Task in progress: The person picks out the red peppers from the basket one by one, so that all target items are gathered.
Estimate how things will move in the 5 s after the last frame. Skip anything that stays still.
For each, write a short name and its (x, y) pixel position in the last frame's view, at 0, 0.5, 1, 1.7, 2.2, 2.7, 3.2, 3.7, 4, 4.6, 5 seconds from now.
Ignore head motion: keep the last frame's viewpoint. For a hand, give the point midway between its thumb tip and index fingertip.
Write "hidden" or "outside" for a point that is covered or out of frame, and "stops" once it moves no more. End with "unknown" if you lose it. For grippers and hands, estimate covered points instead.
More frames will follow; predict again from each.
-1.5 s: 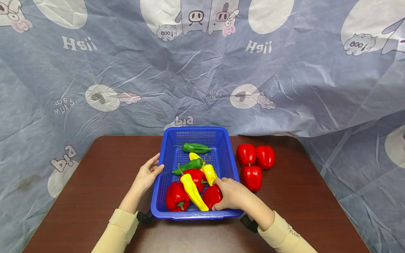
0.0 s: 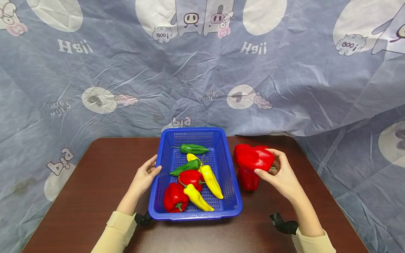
red bell pepper: (256, 160) (274, 160) (281, 168) (278, 174) (273, 178) (271, 179) stops
right hand: (267, 159) (288, 160) (295, 163) (290, 172) (285, 171) (282, 171) (281, 168) (279, 169) (280, 168) (281, 156) (271, 151)

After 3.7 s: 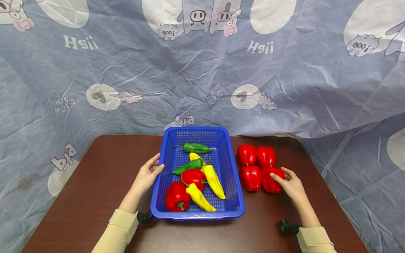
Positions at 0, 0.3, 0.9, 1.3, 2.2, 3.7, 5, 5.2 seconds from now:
right hand: (283, 171) (284, 170) (285, 158) (275, 152) (222, 144) (192, 173) (198, 176) (199, 172)

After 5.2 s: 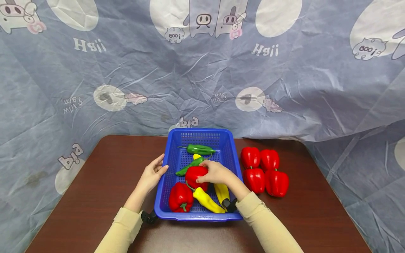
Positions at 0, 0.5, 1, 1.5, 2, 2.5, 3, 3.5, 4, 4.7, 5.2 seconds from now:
red bell pepper: (197, 177) (202, 165) (214, 153) (228, 152) (251, 150) (272, 162) (272, 184) (269, 193) (270, 200) (268, 207) (264, 210)
right hand: (203, 174) (208, 159) (224, 147) (240, 144) (264, 147) (285, 161) (284, 180) (282, 187) (281, 193) (273, 198) (270, 199)

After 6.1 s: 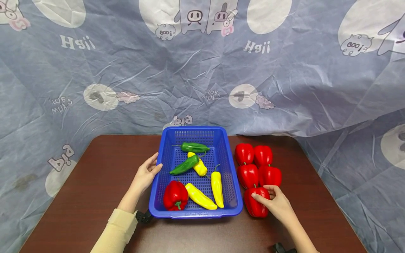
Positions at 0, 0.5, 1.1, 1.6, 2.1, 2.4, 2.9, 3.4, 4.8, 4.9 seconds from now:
right hand: (264, 191) (262, 191) (262, 191) (268, 179) (258, 164) (248, 152) (218, 146) (196, 154) (183, 194) (183, 195)

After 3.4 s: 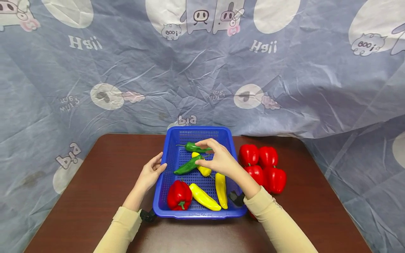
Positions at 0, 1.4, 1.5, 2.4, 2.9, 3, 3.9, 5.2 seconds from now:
red bell pepper: (179, 195) (180, 197) (180, 197) (179, 186) (183, 171) (184, 167) (207, 150) (271, 158)
right hand: (200, 154) (187, 195) (186, 195) (185, 185) (190, 169) (192, 165) (216, 145) (283, 156)

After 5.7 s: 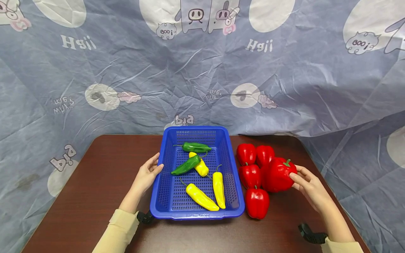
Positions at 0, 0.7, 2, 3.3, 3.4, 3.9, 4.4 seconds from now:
red bell pepper: (280, 175) (285, 197) (281, 208) stops
right hand: (295, 172) (297, 193) (292, 201) (294, 196) (295, 195) (294, 185) (283, 174)

